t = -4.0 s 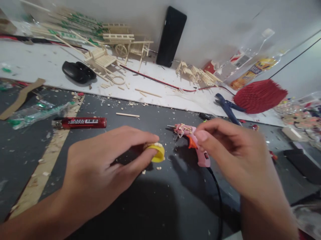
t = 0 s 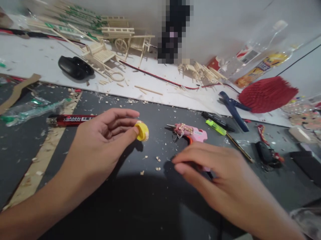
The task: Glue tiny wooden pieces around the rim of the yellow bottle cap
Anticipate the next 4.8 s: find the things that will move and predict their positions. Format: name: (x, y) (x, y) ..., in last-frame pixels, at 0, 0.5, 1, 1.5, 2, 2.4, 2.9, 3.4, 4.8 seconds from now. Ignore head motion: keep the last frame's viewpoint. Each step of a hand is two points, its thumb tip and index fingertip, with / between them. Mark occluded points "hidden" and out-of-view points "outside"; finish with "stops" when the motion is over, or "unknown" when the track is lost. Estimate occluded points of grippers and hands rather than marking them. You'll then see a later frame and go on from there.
yellow bottle cap: (142, 131) (145, 134) (147, 139) (152, 146) (153, 150) (155, 153) (159, 159) (159, 162) (160, 163)
tiny wooden piece: hidden hidden hidden (172, 165) (175, 161) (171, 155) (164, 155) (163, 156) (163, 158)
left hand: (145, 129)/(138, 116) (145, 130)/(141, 120) (147, 133)/(143, 123) (148, 136)/(147, 130) (145, 142)/(150, 135) (144, 145)/(152, 139) (144, 154)/(159, 155) (145, 154)/(163, 161) (144, 155)/(159, 160)
right hand: (179, 160)/(175, 172) (153, 159)/(148, 170) (166, 170)/(172, 171) (165, 175)/(176, 163) (166, 183)/(180, 159) (159, 168)/(174, 157) (152, 170)/(166, 157) (153, 172)/(166, 157) (162, 161)/(163, 168)

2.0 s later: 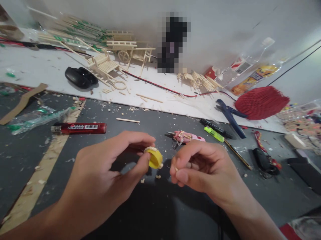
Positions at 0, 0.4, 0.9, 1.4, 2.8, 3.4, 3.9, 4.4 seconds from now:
yellow bottle cap: (154, 158) (156, 161) (160, 167) (160, 170) (161, 171) (160, 173) (156, 160) (156, 160)
pink hot glue gun: (191, 139) (191, 139) (191, 139) (191, 139) (191, 139) (191, 139) (193, 145) (222, 140)
tiny wooden piece: (176, 169) (172, 163) (165, 164) (164, 165) (164, 166) hidden hidden hidden
left hand: (146, 150)/(151, 143) (146, 153)/(153, 147) (145, 162)/(160, 163) (146, 162)/(164, 169) (146, 163)/(160, 168) (147, 169)/(166, 173) (152, 152)/(152, 143) (157, 151)/(156, 144)
right hand: (167, 191)/(180, 167) (160, 176)/(175, 165) (154, 179)/(167, 165) (155, 180)/(167, 165) (163, 169)/(164, 176) (157, 175)/(164, 177) (194, 156)/(204, 168) (224, 157)/(217, 162)

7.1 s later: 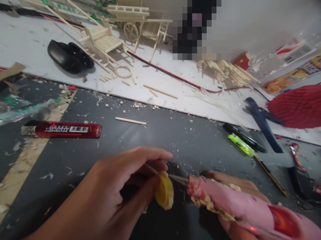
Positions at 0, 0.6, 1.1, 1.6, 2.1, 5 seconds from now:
yellow bottle cap: (164, 191) (152, 165) (157, 173) (160, 181) (173, 217) outside
pink hot glue gun: (243, 207) (233, 167) stops
tiny wooden piece: (145, 211) (145, 211) (162, 224) outside (197, 216) hidden
left hand: (161, 174)/(171, 162) (152, 159)/(152, 139) (155, 166)/(159, 149) (170, 168)/(164, 138) (155, 191)/(181, 190) (145, 219)/outside
right hand: (211, 201)/(208, 197) (239, 182)/(240, 195) (147, 229)/outside outside (174, 234)/(195, 235) (182, 230)/outside

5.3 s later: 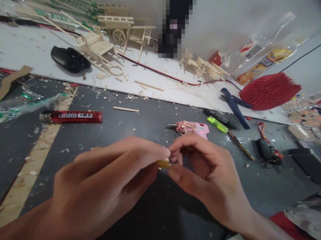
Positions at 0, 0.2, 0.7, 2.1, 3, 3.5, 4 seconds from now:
yellow bottle cap: (162, 163) (161, 160) (170, 156) (174, 193) (186, 176) (203, 161) (193, 152)
left hand: (144, 157)/(166, 159) (145, 153)/(162, 154) (150, 143)/(158, 142) (170, 185)/(149, 195) unknown
right hand: (160, 171)/(168, 161) (158, 167)/(163, 162) (174, 159)/(174, 162) (167, 186)/(171, 186) (182, 164)/(183, 169) (191, 153)/(199, 154) (196, 148)/(193, 152)

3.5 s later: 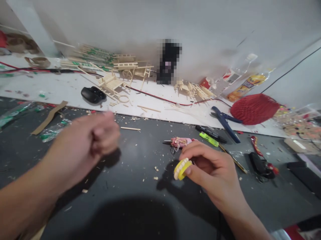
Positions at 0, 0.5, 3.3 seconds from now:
yellow bottle cap: (183, 169) (178, 163) (168, 141)
left hand: (117, 118)/(92, 140) (116, 111)/(106, 88) (83, 106)/(86, 91)
right hand: (176, 163)/(180, 164) (181, 160)/(178, 163) (170, 142)/(167, 146)

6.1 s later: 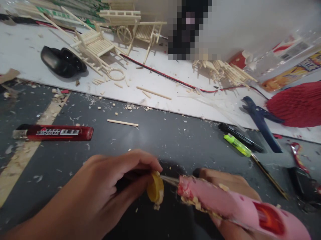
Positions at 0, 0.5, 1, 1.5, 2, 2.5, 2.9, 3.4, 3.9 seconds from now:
yellow bottle cap: (155, 188) (155, 188) (154, 184) (152, 175) (152, 175) (153, 180) (154, 184) (154, 185) (155, 189)
pink hot glue gun: hidden hidden (235, 187) (214, 155) stops
tiny wooden piece: (159, 194) (159, 194) (159, 194) (159, 194) (159, 191) (191, 225) (196, 238) hidden hidden
left hand: (157, 173)/(160, 177) (159, 171)/(160, 176) (155, 170)/(160, 170) (152, 166)/(147, 163) (154, 172)/(148, 165) (155, 170)/(149, 169) (155, 175)/(150, 173) (156, 175)/(152, 174) (151, 177)/(154, 180)

